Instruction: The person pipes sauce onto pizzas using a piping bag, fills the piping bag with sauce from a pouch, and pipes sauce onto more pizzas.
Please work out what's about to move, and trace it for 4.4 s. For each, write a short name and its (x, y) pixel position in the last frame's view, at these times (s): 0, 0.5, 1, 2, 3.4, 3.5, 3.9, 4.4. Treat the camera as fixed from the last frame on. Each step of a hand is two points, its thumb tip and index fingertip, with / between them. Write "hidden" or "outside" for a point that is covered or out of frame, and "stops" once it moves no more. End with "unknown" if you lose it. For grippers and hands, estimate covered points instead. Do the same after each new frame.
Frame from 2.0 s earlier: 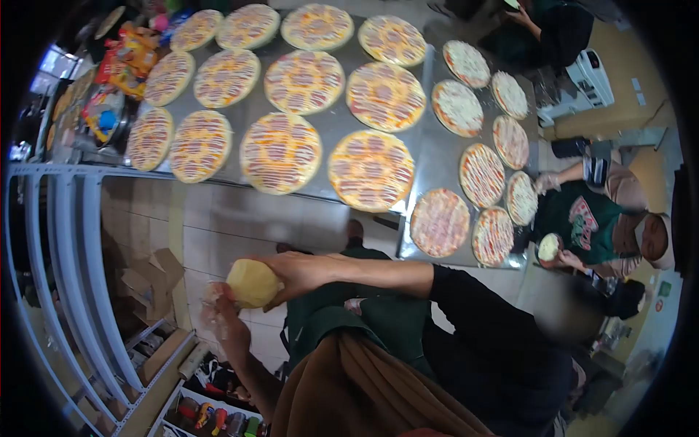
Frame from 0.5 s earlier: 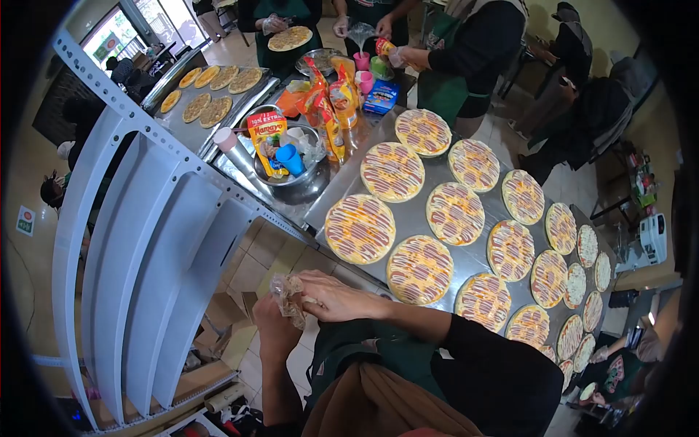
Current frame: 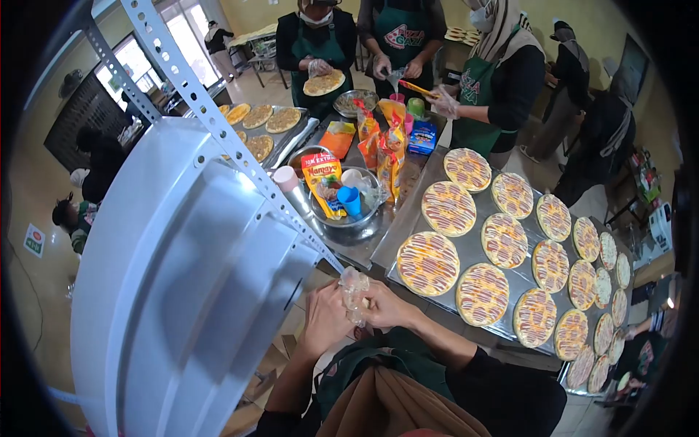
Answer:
clear piping bag of pale yellow sauce: (355, 298) (354, 298) (453, 387) outside hidden hidden hidden hidden
left hand: (361, 298)/(354, 294) (326, 268)/(334, 279) (455, 367)/(449, 371) outside unknown
right hand: (351, 309)/(344, 298) (385, 293)/(355, 316) (450, 400)/(445, 398) outside unknown

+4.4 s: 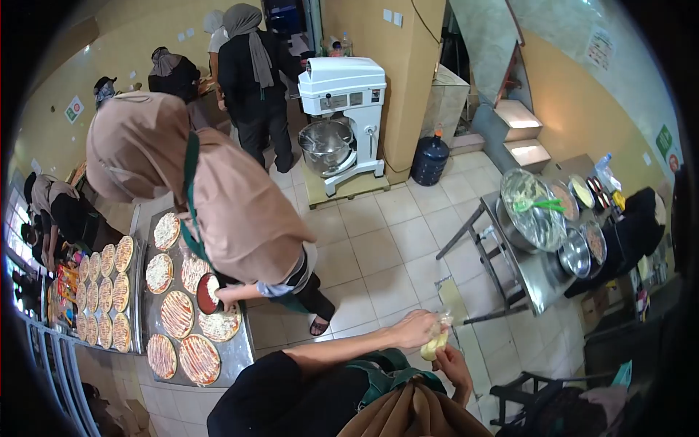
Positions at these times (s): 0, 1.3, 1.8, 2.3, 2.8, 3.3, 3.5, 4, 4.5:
clear piping bag of pale yellow sauce: (436, 342) (302, 134) (257, 137) (221, 132) (190, 129) (159, 130) (153, 130) (124, 141) (105, 159)
left hand: (445, 328)/(438, 330) (295, 127)/(296, 134) (252, 130)/(254, 134) (217, 129)/(220, 132) (180, 124)/(185, 127) (153, 127)/(155, 128) (148, 125)/(149, 127) (120, 143)/(121, 144) (100, 157)/(101, 158)
right hand: (436, 350)/(431, 352) (313, 139)/(308, 143) (268, 138)/(264, 147) (230, 130)/(230, 139) (198, 130)/(197, 136) (161, 134)/(163, 138) (156, 135)/(158, 138) (126, 139)/(129, 144) (109, 159)/(110, 163)

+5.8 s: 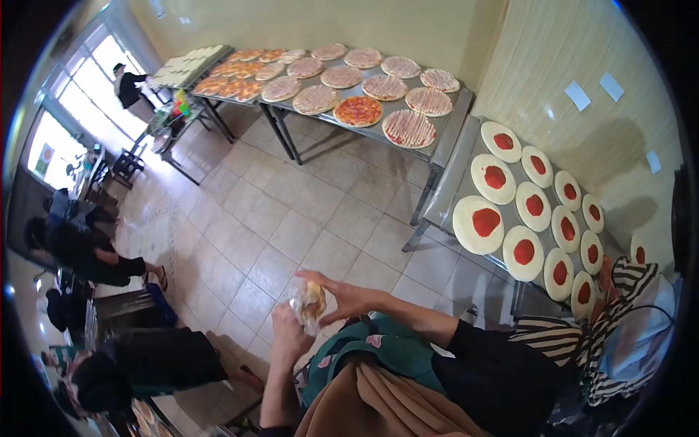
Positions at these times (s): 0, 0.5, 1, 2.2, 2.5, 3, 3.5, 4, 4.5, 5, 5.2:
clear piping bag of pale yellow sauce: (312, 299) (344, 127) (371, 56) (364, 67) (356, 70) (352, 70) (354, 72) (355, 70) (361, 73) (354, 73) (354, 74)
left hand: (316, 314)/(313, 307) (343, 122)/(346, 118) (366, 43)/(366, 43) (349, 49)/(354, 52) (341, 47)/(346, 53) (338, 49)/(342, 53) (334, 52)/(340, 55) (339, 53)/(345, 57) (344, 58)/(349, 64) (337, 60)/(343, 64) (337, 59)/(342, 63)
right hand: (321, 327)/(297, 273) (335, 141)/(335, 129) (366, 62)/(366, 62) (363, 80)/(363, 77) (361, 87)/(361, 84) (352, 80)/(351, 75) (357, 90)/(358, 89) (357, 84)/(354, 81) (364, 91)/(361, 85) (357, 89)/(350, 83) (357, 92)/(353, 85)

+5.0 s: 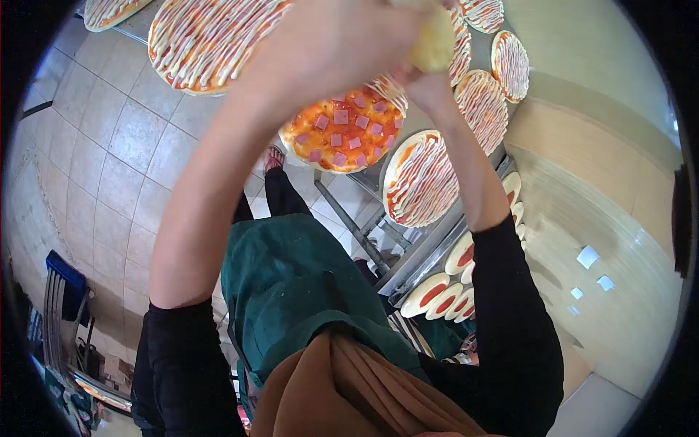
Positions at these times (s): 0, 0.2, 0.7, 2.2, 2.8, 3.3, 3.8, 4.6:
clear piping bag of pale yellow sauce: (433, 42) (432, 47) (440, 74) (287, 38) (301, 49) (351, 77) (388, 128) (279, 95)
left hand: outside/(442, 4) outside/(441, 0) (441, 20)/(435, 48) outside outside (304, 19)/(321, 23) (368, 72)/(369, 74) (131, 81)/(205, 64)
right hand: (381, 48)/(373, 20) (379, 59)/(377, 28) (393, 74)/(389, 38) (254, 29)/(226, 10) (266, 56)/(246, 26) (314, 89)/(297, 59) (340, 125)/(341, 82) (274, 94)/(256, 76)

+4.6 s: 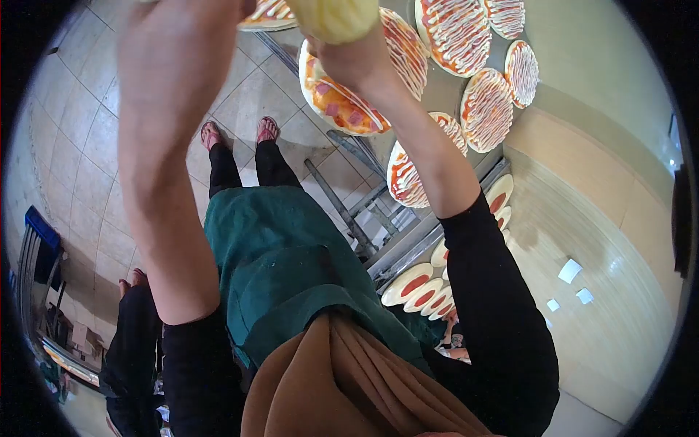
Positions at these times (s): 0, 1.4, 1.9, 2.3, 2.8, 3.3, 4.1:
clear piping bag of pale yellow sauce: (336, 17) (360, 58) outside hidden hidden hidden hidden
right hand: (308, 37)/(298, 13) (313, 92)/(322, 37) (314, 73)/outside unknown

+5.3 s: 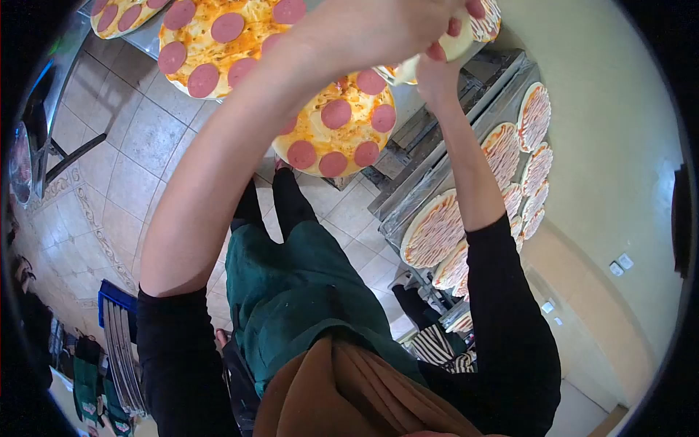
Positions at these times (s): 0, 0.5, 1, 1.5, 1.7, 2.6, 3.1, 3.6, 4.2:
clear piping bag of pale yellow sauce: (450, 39) (438, 35) (429, 29) (395, 25) (417, 44) (296, 62) (275, 66) (312, 45) (296, 58)
left hand: outside/(470, 10) outside/(443, 8) outside outside outside outside outside outside outside/(252, 3)
right hand: (408, 27)/(409, 9) (410, 33)/(420, 17) (394, 42)/(392, 23) (378, 44)/(372, 40) (388, 47)/(392, 42) (290, 19)/(292, 6) (278, 12)/(275, 9) (293, 36)/(287, 31) (271, 53)/(269, 35)

